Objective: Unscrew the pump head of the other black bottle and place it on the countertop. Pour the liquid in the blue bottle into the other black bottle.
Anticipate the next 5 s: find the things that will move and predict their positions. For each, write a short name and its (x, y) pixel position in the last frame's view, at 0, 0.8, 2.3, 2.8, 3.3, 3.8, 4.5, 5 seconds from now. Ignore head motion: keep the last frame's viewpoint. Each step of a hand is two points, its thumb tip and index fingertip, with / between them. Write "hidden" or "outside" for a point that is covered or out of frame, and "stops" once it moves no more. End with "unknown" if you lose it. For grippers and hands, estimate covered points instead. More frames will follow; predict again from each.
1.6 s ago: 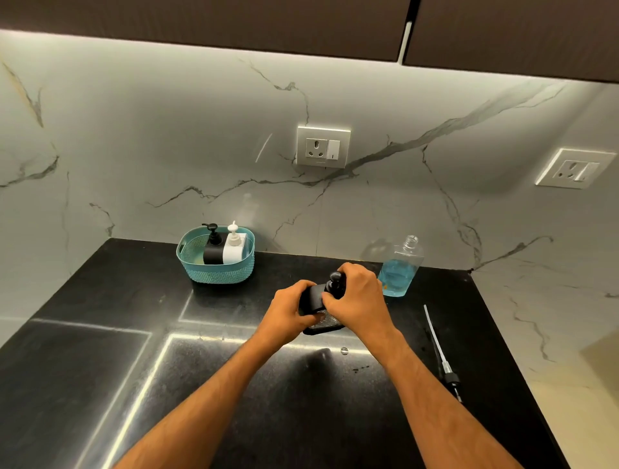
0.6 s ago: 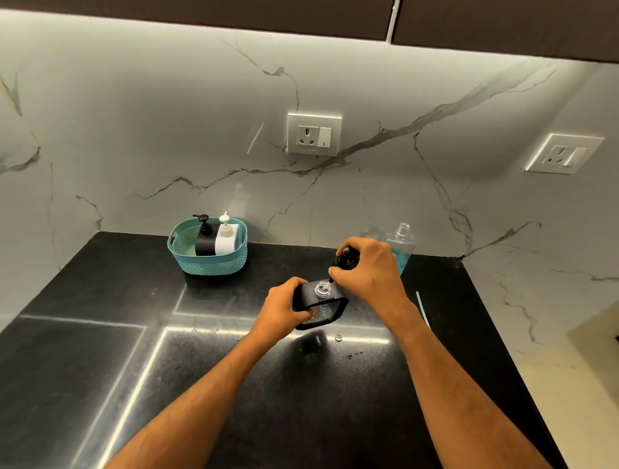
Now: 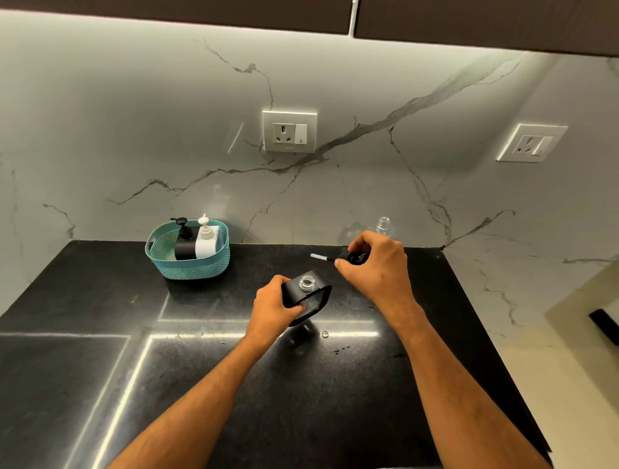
black dispenser bottle: (307, 297) (295, 302) (292, 313) (292, 313) (294, 306) (298, 300) stops
black pump head with short tube: (352, 257) (350, 337) (350, 346) stops
clear bottle of blue liquid: (379, 237) (379, 237) (379, 237) (379, 237) (376, 235) (375, 234) (372, 239) (356, 238)
left hand: (302, 308)/(293, 287) (311, 317)/(281, 310) (315, 342)/(281, 289) (303, 346)/(283, 285) (306, 337)/(289, 279) (311, 328)/(293, 273) (312, 327)/(291, 274) (314, 323)/(288, 271)
right hand: (338, 258)/(351, 250) (343, 343)/(354, 338) (350, 297)/(367, 288) (364, 267)/(391, 249) (368, 261)/(388, 235) (361, 259)/(381, 239) (356, 261)/(377, 245) (340, 263)/(364, 237)

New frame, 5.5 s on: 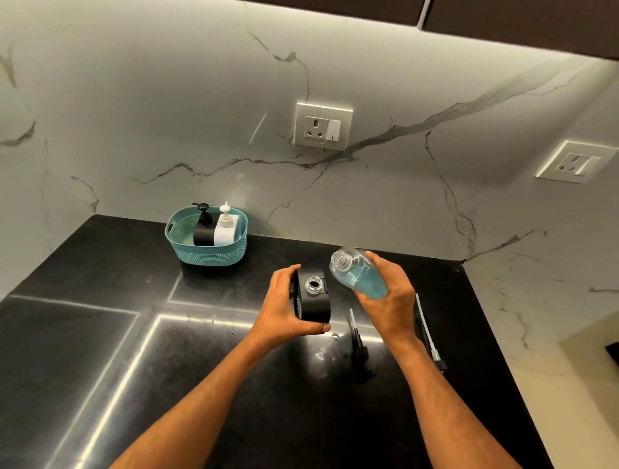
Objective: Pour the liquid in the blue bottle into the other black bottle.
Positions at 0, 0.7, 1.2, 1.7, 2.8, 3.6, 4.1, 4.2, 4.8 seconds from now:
black dispenser bottle: (312, 296) (319, 300) (320, 303) (321, 303) (324, 305) stops
clear bottle of blue liquid: (361, 275) (376, 286) (382, 288) (388, 286) (394, 287) stops
left hand: (329, 329)/(303, 267) (337, 333)/(308, 266) (334, 337)/(310, 271) (335, 337)/(312, 270) (339, 340)/(316, 273) stops
right hand: (353, 287)/(371, 254) (367, 300)/(375, 261) (372, 301)/(376, 262) (375, 302)/(379, 262) (381, 301)/(382, 263) (384, 301)/(384, 262) stops

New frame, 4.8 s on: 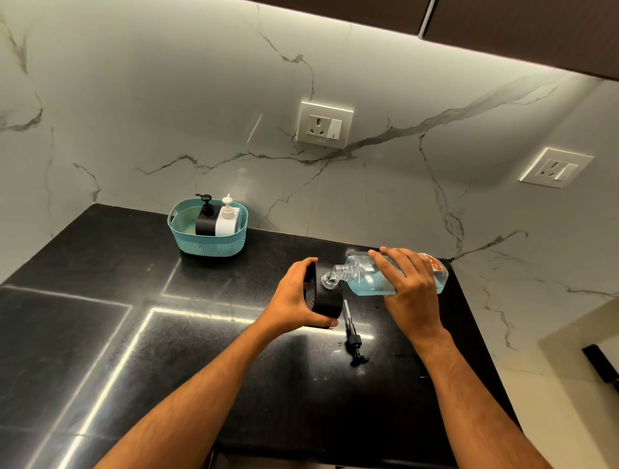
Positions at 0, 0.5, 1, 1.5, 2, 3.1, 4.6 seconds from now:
clear bottle of blue liquid: (392, 275) (393, 274) (393, 275) (393, 274) (393, 273) (392, 271) (375, 271)
right hand: (380, 286)/(381, 250) (382, 286)/(381, 250) (382, 285)/(381, 250) (384, 285)/(381, 249) (382, 286)/(381, 250) (385, 281)/(379, 249) (360, 288)/(378, 252)

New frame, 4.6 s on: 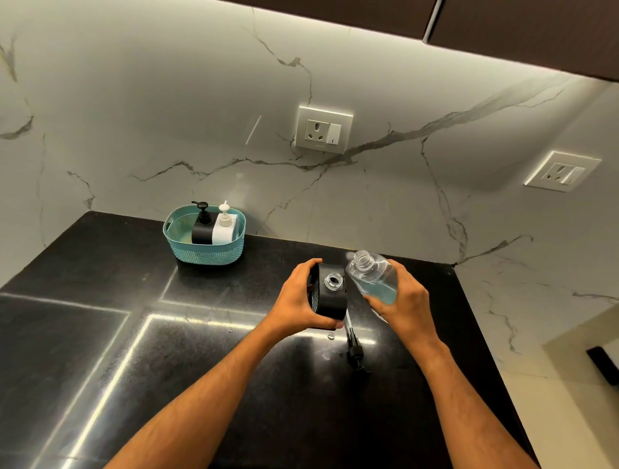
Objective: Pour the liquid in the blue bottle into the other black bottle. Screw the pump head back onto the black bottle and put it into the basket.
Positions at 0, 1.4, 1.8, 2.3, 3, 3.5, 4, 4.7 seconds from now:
black dispenser bottle: (330, 292) (322, 282) (327, 275) (328, 271) (331, 275) (328, 286) (317, 311) (308, 330)
clear bottle of blue liquid: (377, 281) (394, 259) (397, 255) (392, 257) stops
left hand: (341, 324)/(321, 262) (335, 310)/(318, 256) (339, 301)/(324, 249) (340, 297)/(324, 247) (344, 301)/(328, 249) (340, 317)/(325, 258) (330, 344)/(314, 280) (320, 363)/(304, 300)
right hand: (362, 299)/(380, 261) (385, 268)/(404, 241) (388, 263)/(407, 235) (385, 268)/(402, 238) (390, 270)/(406, 240) (394, 278)/(416, 249) (366, 322)/(374, 298) (351, 346)/(360, 336)

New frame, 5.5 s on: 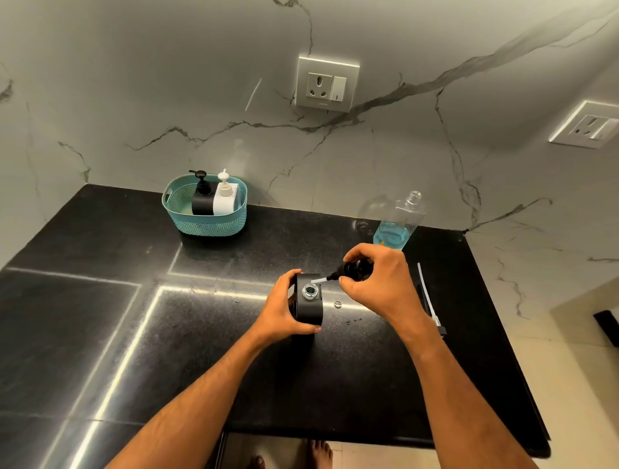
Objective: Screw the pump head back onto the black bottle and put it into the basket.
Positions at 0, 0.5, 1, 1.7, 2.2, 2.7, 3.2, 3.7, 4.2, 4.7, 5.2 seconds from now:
black dispenser bottle: (309, 300) (306, 300) (303, 304) (303, 304) (304, 305) (304, 305) (304, 306) (304, 305) (304, 304) (303, 304) (291, 296)
black pump head with short tube: (352, 270) (336, 270) (311, 281) (310, 285) (310, 284) (310, 284) (310, 284) (309, 284) (310, 284) (310, 285) (297, 279)
left hand: (320, 330)/(302, 272) (319, 330)/(301, 273) (317, 330)/(302, 275) (317, 330)/(300, 274) (317, 330)/(300, 275) (316, 330)/(300, 275) (316, 330)/(301, 275) (315, 330)/(301, 275) (316, 330)/(302, 275) (316, 330)/(304, 276) (305, 325)/(287, 269)
right hand: (342, 278)/(345, 263) (328, 284)/(326, 267) (309, 293)/(309, 285) (305, 304)/(311, 258) (312, 299)/(319, 283) (309, 303)/(310, 281) (296, 300)/(314, 284) (303, 298)/(305, 280) (303, 303)/(304, 281) (301, 300)/(304, 279) (287, 310)/(297, 262)

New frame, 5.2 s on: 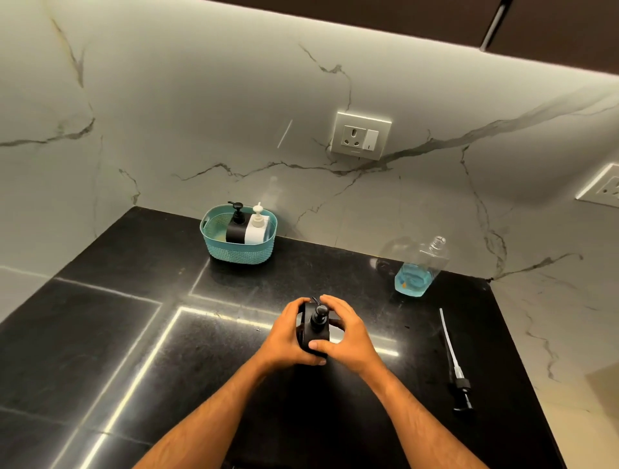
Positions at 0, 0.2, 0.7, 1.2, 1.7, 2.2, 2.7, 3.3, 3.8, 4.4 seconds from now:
black dispenser bottle: (313, 330) (299, 313) (236, 239) (206, 191) (213, 204) (217, 210) (221, 218) (221, 224) stops
black pump head with short tube: (320, 313) (304, 295) (245, 222) (212, 171) (211, 187) (215, 193) (220, 203) (222, 209) (219, 204) (219, 204)
left hand: (324, 361)/(311, 302) (310, 341)/(294, 284) (248, 267)/(236, 216) (212, 215)/(202, 168) (211, 225)/(213, 184) (214, 230)/(217, 199) (219, 236)/(220, 208) (219, 242)/(223, 210) (218, 219)/(211, 192) (283, 233)/(267, 201)
right hand: (309, 344)/(321, 297) (294, 332)/(306, 282) (235, 262)/(244, 220) (204, 206)/(212, 173) (210, 221)/(213, 189) (210, 222)/(216, 198) (213, 230)/(224, 210) (219, 235)/(231, 219) (222, 225)/(230, 209) (284, 236)/(295, 215)

